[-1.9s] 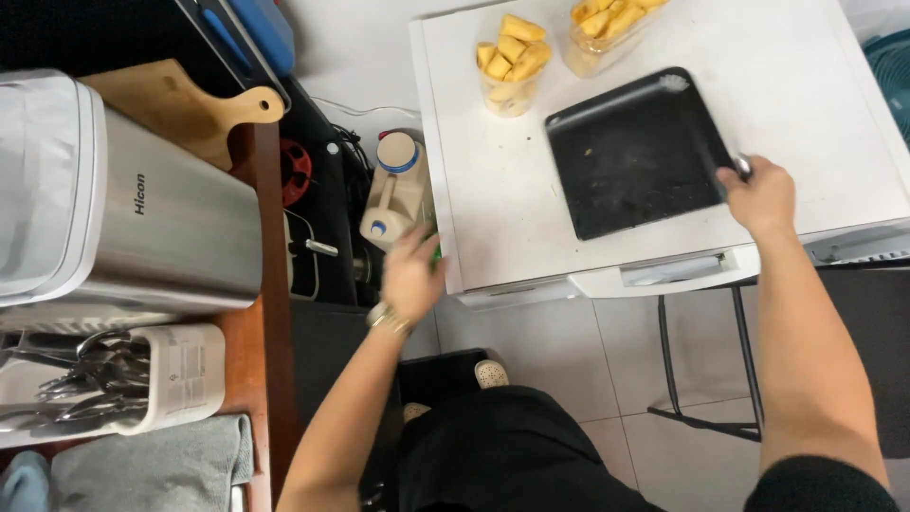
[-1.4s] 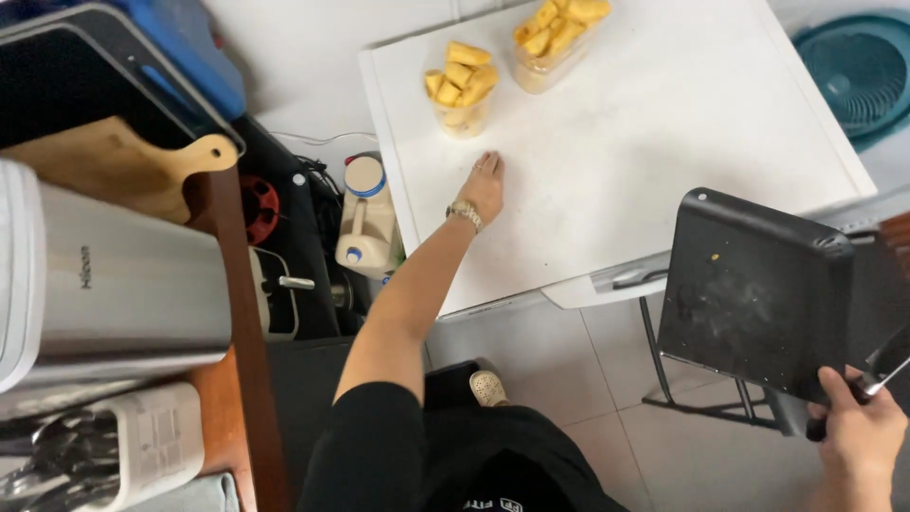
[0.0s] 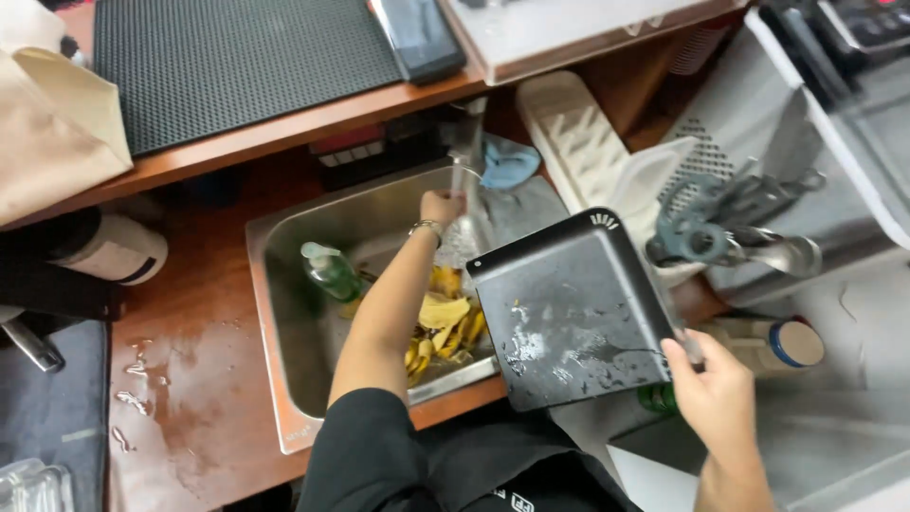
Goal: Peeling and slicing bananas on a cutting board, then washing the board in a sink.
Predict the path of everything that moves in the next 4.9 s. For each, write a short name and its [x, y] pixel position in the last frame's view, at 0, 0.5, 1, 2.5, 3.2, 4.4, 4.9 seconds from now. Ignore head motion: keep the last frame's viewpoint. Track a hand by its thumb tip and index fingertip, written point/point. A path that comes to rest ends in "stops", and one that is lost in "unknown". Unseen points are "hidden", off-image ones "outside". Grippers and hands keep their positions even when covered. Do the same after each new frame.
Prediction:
black cutting board: [569, 310] [443, 257] [426, 233] [413, 269] [421, 275] [406, 256] [406, 240]
kitchen knife with black handle: [668, 306] [501, 229] [501, 217] [435, 216] [452, 202] [372, 153] [372, 152]
metal faucet handle: [469, 114] [469, 114] [469, 114] [469, 114] [469, 114] [438, 116] [451, 116]
left hand: [467, 197]/[466, 196] [410, 243]/[398, 227] [461, 235]/[440, 213] [355, 259]/[370, 266] [367, 258]/[380, 271] [372, 243]/[378, 249] [354, 238]/[362, 245]
right hand: [672, 345]/[681, 333] [498, 250]/[506, 244] [489, 245]/[494, 240] [442, 211]/[455, 221] [469, 204]/[470, 206] [411, 166]/[389, 142] [408, 198]/[396, 183]

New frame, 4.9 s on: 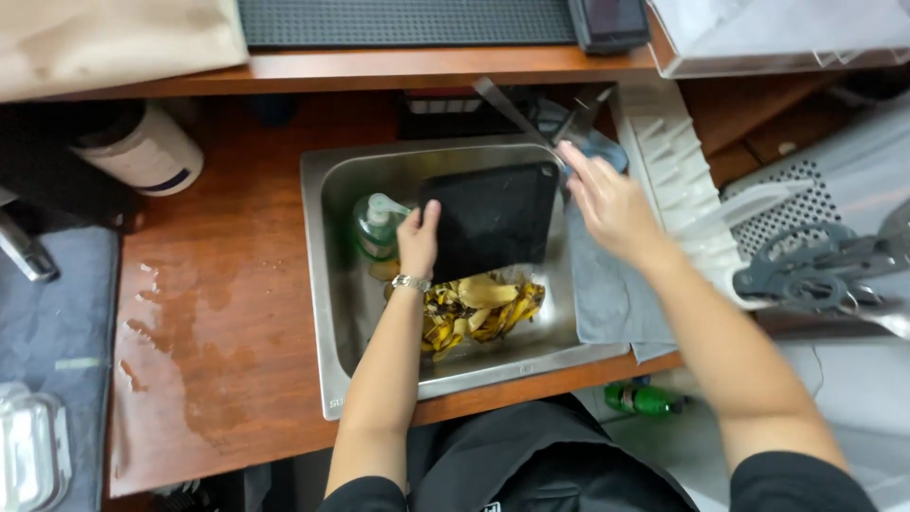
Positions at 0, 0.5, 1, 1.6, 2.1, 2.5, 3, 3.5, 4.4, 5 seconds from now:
black cutting board: [488, 220] [496, 181] [622, 264] [582, 307] [579, 226] [634, 278] [664, 269] [713, 255] [842, 325] [816, 226]
kitchen knife with black handle: [526, 125] [634, 274] outside outside [882, 263] [892, 274] stops
left hand: [433, 206]/[436, 214] [423, 213]/[419, 215] [489, 274]/[512, 257] [473, 309]/[483, 289] [471, 246]/[474, 225] [507, 256]/[522, 245] [540, 252]/[531, 216] [552, 310]/[554, 291] [762, 375]/[750, 335] [742, 333]/[725, 275]
right hand: [563, 189]/[550, 168] [651, 298]/[638, 276] outside outside outside [706, 323]/[707, 260] [692, 267]/[694, 257] [736, 270]/[734, 267] [858, 377]/[880, 385] [814, 308]/[816, 306]

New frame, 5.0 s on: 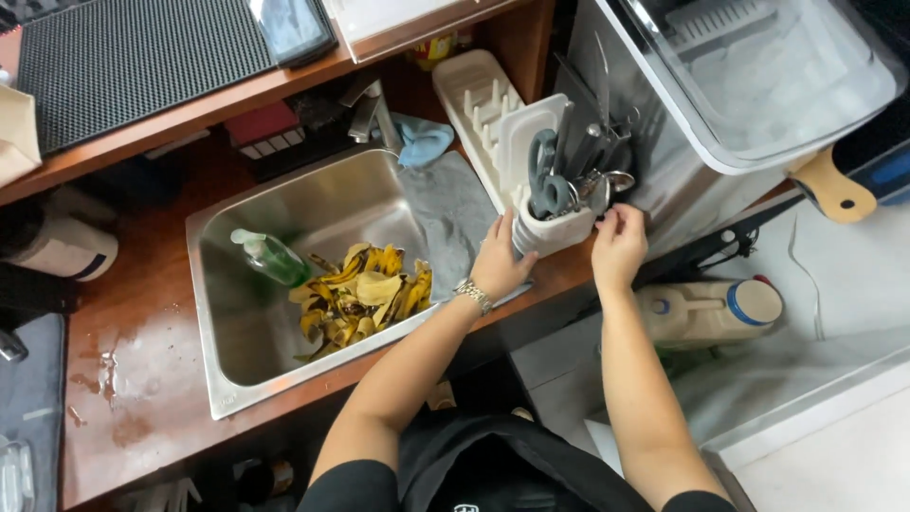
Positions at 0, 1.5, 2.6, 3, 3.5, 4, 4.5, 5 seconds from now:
black cutting board: [586, 135] [492, 112] [492, 112] [492, 112] [492, 112] hidden hidden hidden
metal faucet handle: [370, 100] [359, 124] [380, 132] [380, 132] [411, 123] [350, 117] stops
left hand: [540, 254]/[512, 206] [386, 231]/[393, 210] [415, 231]/[416, 236] [404, 231]/[403, 240] [405, 286]/[397, 292] [366, 281]/[353, 272] [358, 282]/[346, 268] [350, 288]/[332, 295]
right hand: [616, 211]/[617, 209] [352, 117]/[345, 111] [364, 205]/[362, 205] [380, 184]/[384, 182] [426, 107]/[429, 110] [359, 271]/[377, 264] [350, 276]/[391, 264] [358, 290]/[395, 289]

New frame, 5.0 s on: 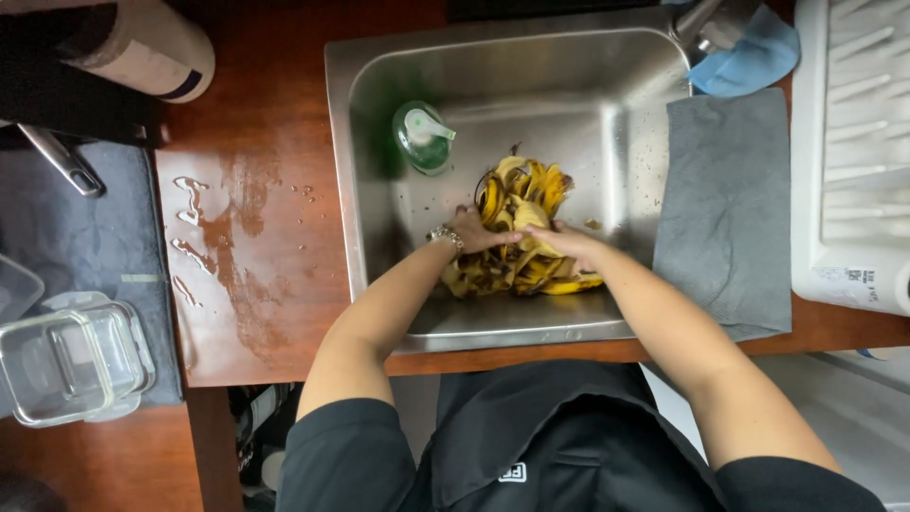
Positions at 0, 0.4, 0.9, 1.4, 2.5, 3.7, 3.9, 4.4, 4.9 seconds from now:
bunch of banana peels: [523, 230] [503, 242] [496, 211] [476, 220] [483, 206] [550, 335] [606, 445] [644, 372] hidden
dark gray cabinet door: hidden hidden hidden hidden hidden [720, 442] [723, 450] [744, 433] [760, 430]
left hand: [527, 235]/[476, 210] [511, 225]/[498, 240] [494, 208]/[491, 190] [472, 234]/[469, 210] [482, 210]/[482, 185] [527, 368]/[536, 335] [596, 463]/[611, 442] [659, 370]/[663, 373] [665, 318]/[668, 307]
right hand: [524, 229]/[552, 226] [495, 245]/[509, 246] [511, 214]/[519, 217] [624, 291]/[629, 295] [555, 395]/[564, 389] outside outside outside outside

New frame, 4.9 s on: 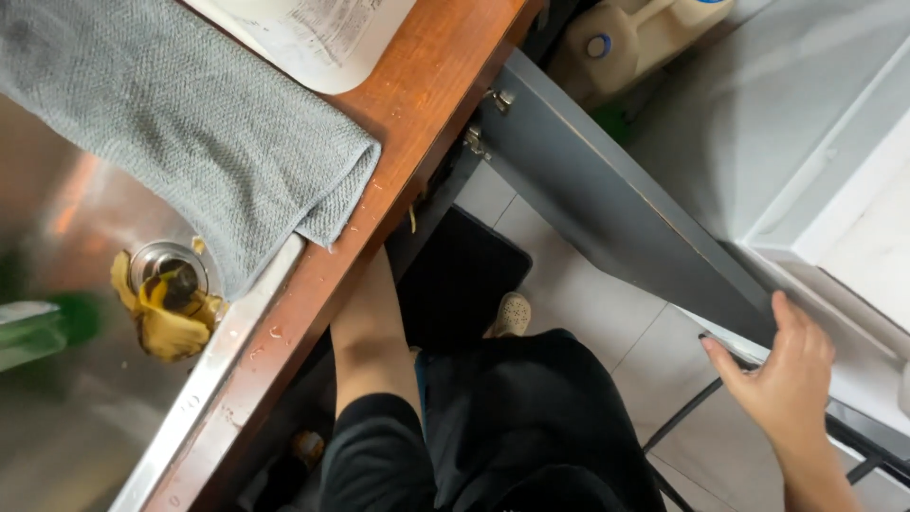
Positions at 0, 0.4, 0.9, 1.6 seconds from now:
dark gray cabinet door: [619, 206] [605, 209] [576, 237] [531, 273]
small banana peel scrap: [164, 321] [164, 321] [164, 321] [137, 280]
left hand: [460, 193]/[459, 178] [434, 231]/[437, 214] [170, 316]/[158, 295] [177, 297]/[140, 272]
right hand: [710, 348]/[780, 298] [691, 355]/[752, 299] [677, 354]/[736, 302] [588, 384]/[648, 362]

